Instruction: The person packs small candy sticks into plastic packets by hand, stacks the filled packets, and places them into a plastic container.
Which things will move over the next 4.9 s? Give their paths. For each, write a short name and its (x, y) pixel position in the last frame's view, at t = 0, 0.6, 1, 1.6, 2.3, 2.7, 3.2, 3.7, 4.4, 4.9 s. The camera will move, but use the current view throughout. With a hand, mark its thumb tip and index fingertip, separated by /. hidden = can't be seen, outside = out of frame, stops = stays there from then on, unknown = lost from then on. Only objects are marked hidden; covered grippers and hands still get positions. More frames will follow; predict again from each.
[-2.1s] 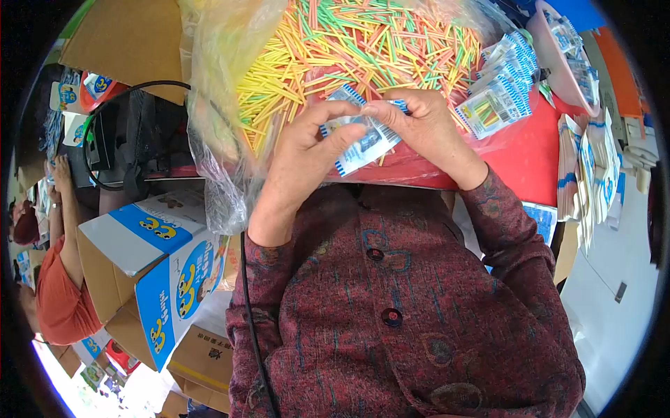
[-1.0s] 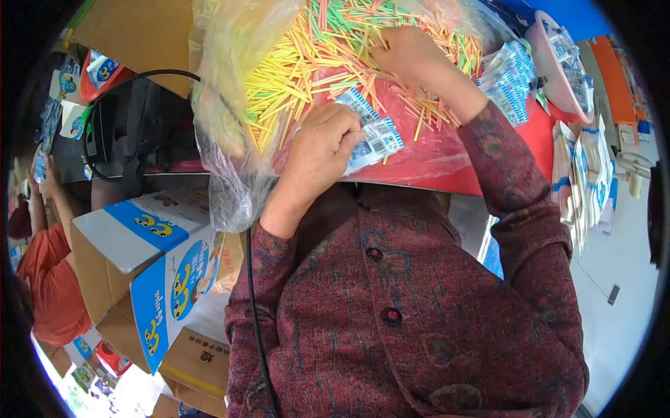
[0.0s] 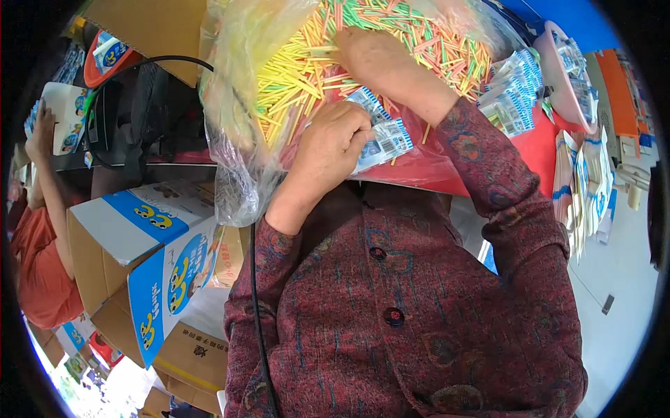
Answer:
blue and white candy packet: (377, 144) (378, 144) (366, 98) (354, 38) (339, 52) (345, 53) (392, 74) (406, 99) (405, 99) (407, 87)
bunch of candy sticks: hidden (336, 57) (383, 21) (430, 32) (398, 58) (404, 57) (455, 52) (484, 66) (454, 72) (428, 64)
left hand: (371, 133)/(362, 129) (369, 135)/(364, 130) (353, 99)/(351, 99) (339, 38)/(361, 30) (331, 53)/(358, 42) (340, 51)/(368, 34) (364, 61)/(359, 50) (387, 91)/(381, 87) (386, 90)/(381, 86) (376, 81)/(373, 78)
right hand: (335, 59)/(347, 48) (343, 63)/(349, 48) (380, 39)/(376, 47) (430, 24)/(409, 26) (374, 52)/(369, 45) (393, 43)/(379, 42) (478, 26)/(448, 25) (508, 39)/(475, 47) (458, 62)/(424, 58) (422, 69)/(416, 34)

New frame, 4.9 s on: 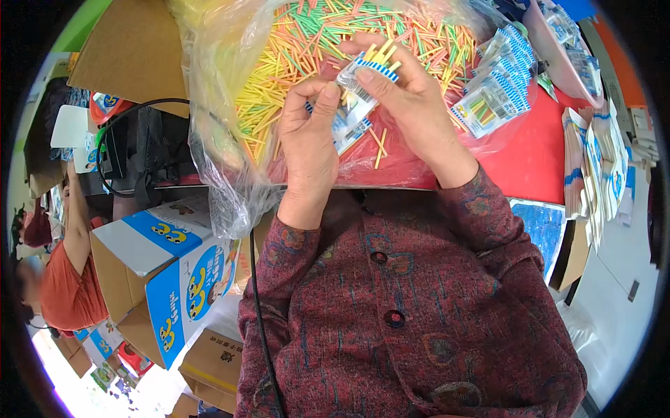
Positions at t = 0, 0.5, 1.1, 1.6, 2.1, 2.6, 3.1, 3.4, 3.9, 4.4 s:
blue and white candy packet: (357, 92) (362, 83) (415, 127) (479, 112) stops
blue and white candy packet: (352, 133) (352, 133) (352, 133) (352, 133) (352, 133) (352, 133) (321, 102) (334, 113) (259, 121) (202, 141)
bunch of candy sticks: (375, 63) (358, 89) (413, 131) hidden hidden hidden hidden hidden hidden hidden
left hand: (331, 91)/(329, 88) (338, 86)/(315, 61) (394, 130)/(389, 112) (325, 133)/(315, 115) (325, 133)/(312, 119) (318, 125)/(310, 117) (319, 104)/(312, 97) (338, 117)/(331, 111) (274, 123)/(277, 117) (207, 134)/(214, 122)
right hand: (366, 71)/(360, 35) (369, 75)/(368, 30) (421, 113)/(415, 86) (482, 108)/(481, 83) (352, 128)/(328, 110) (384, 79)/(377, 71) (339, 97)/(343, 87) (350, 98)/(352, 97) (304, 76)/(299, 73) (244, 96)/(255, 89)

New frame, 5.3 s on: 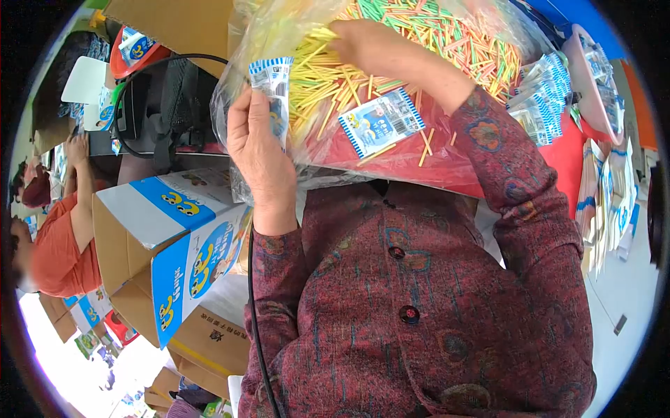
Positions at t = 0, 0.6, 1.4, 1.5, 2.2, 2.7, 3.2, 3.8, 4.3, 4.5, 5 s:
blue and white candy packet: (272, 99) (372, 42) (374, 49) (373, 47) (418, 92) (428, 109) (429, 96) (432, 106) (440, 96) (433, 99) (462, 128)
bunch of candy sticks: (322, 40) (392, 62) (417, 38) (413, 45) (497, 68) (454, 91) (523, 66) (487, 74) (441, 79) (416, 108) (448, 132)
left hand: (256, 97)/(262, 90) (341, 39)/(352, 38) (354, 44)/(382, 29) (354, 44)/(385, 27) (391, 82)/(386, 79) (409, 92)/(404, 86) (399, 85)/(402, 86) (405, 87)/(408, 88) (395, 81)/(393, 78) (403, 83)/(399, 76) (440, 126)/(437, 109)
right hand: (336, 46)/(338, 38) (382, 72)/(380, 86) (401, 30)/(395, 27) (394, 40)/(390, 34) (488, 60)/(466, 55) (445, 94)/(440, 89) (542, 51)/(517, 37) (491, 63)/(462, 56) (452, 62)/(431, 41) (437, 77)/(423, 54) (462, 115)/(459, 95)

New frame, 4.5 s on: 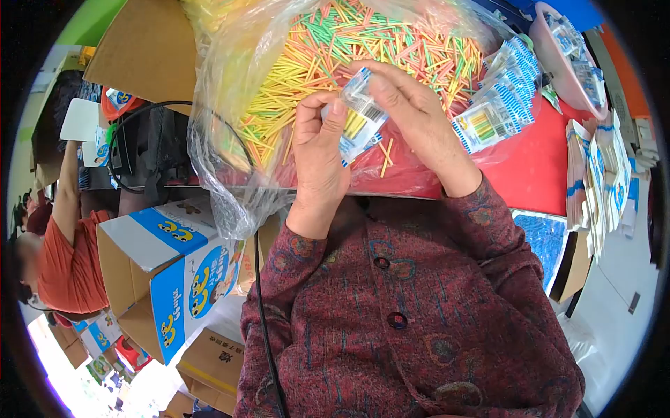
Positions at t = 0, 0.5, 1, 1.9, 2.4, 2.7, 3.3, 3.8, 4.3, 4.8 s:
blue and white candy packet: (356, 115) (398, 136) (483, 125) (473, 120) stops
blue and white candy packet: (354, 143) (354, 143) (354, 143) (354, 143) (354, 143) (331, 147) (326, 152) (317, 149) (291, 140) (278, 139)
bunch of candy sticks: (354, 124) (393, 142) hidden hidden hidden hidden hidden hidden hidden hidden
left hand: (338, 104)/(335, 97) (385, 136)/(382, 120) (323, 142)/(315, 128) (341, 142)/(329, 128) (341, 131)/(328, 120) (338, 133)/(329, 124) (331, 133)/(325, 125) (331, 130)/(324, 127) (314, 127)/(306, 127) (304, 129)/(299, 131)
right hand: (366, 92)/(355, 71) (404, 122)/(399, 103) (495, 118)/(496, 95) (394, 99)/(384, 89) (369, 116)/(370, 103) (364, 129)/(365, 116) (357, 134)/(364, 124) (345, 128)/(356, 123) (333, 94)/(353, 97) (281, 59)/(290, 53)

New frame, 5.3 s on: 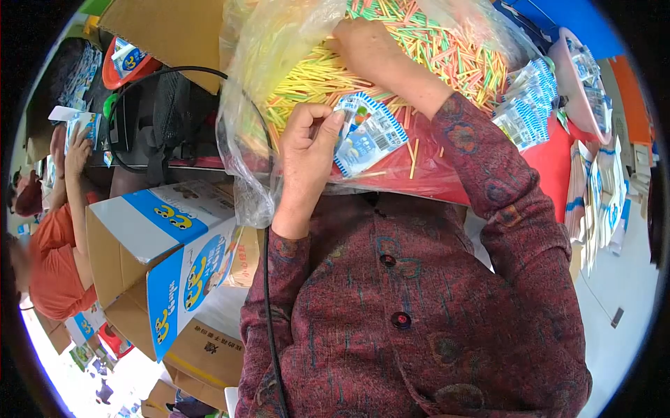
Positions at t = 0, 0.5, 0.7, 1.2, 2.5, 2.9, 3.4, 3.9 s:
blue and white candy packet: (357, 127) (352, 96) (364, 89) (366, 93) (343, 118) (407, 119) (406, 124) (414, 131)
bunch of candy sticks: hidden (406, 35) (404, 44) (407, 56) (410, 69) (445, 68) (511, 72) (459, 100)
left hand: (339, 117)/(334, 118) (331, 82)/(346, 64) (348, 78)/(367, 56) (337, 85)/(355, 53) (322, 103)/(344, 81) (387, 102)/(393, 100) (389, 123)/(380, 113) (398, 128)/(388, 119)
right hand: (336, 42)/(337, 36) (406, 22)/(388, 40) (391, 53)/(376, 48) (390, 55)/(379, 54) (404, 71)/(399, 79) (397, 109)/(393, 115) (503, 51)/(484, 78) (465, 66)/(423, 98)

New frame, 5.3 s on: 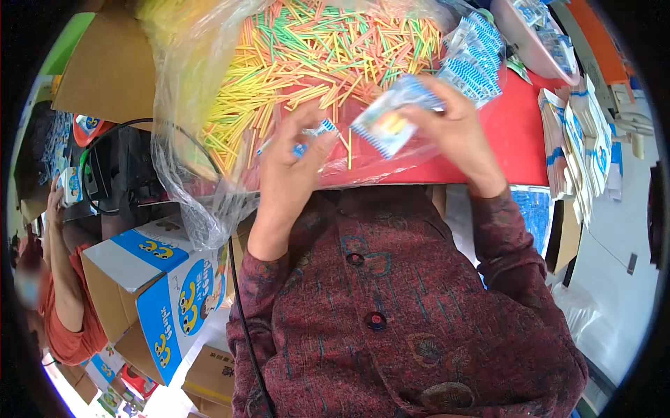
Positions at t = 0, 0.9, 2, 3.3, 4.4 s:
blue and white candy packet: (396, 115) (411, 90) stops
blue and white candy packet: (309, 139) (299, 140) (282, 137) (281, 140) (250, 100)
bunch of candy sticks: hidden hidden hidden (256, 69) (291, 65)
left hand: (333, 133)/(326, 113) (286, 130)/(277, 122) (283, 136)/(279, 134) (276, 143)/(273, 145) (248, 97)/(259, 71)
right hand: (403, 110)/(401, 82) (312, 115)/(312, 97) (250, 86)/(239, 73) (268, 73)/(270, 63) (280, 58)/(271, 55)

